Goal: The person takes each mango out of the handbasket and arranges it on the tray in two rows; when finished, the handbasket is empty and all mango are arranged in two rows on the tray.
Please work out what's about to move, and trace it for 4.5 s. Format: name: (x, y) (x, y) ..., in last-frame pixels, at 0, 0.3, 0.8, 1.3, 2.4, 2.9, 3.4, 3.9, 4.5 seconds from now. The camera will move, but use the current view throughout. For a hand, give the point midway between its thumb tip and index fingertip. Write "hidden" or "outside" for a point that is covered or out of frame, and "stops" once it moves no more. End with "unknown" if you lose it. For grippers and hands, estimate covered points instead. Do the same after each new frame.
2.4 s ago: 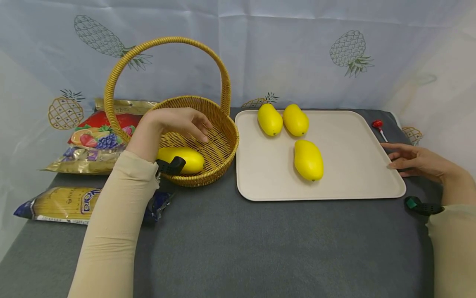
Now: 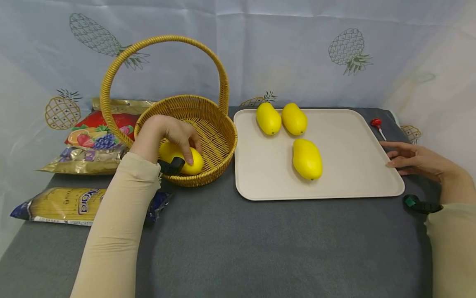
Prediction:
yellow mango: (181, 158) (185, 155) (195, 151) (196, 148) (202, 148) (204, 148) (216, 131) (253, 137) (276, 146)
left hand: (195, 160) (200, 159) (210, 151) (195, 130) (204, 138) (209, 137) (219, 115) (257, 119) (281, 129)

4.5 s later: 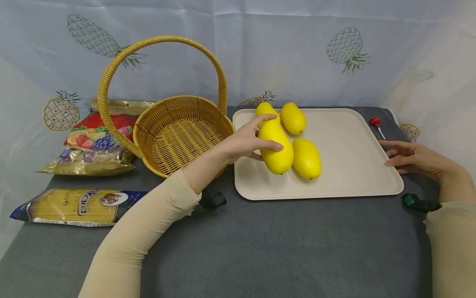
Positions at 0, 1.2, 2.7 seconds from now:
yellow mango: (275, 146) (278, 159) (277, 158)
left hand: (280, 129) (282, 144) (276, 142)

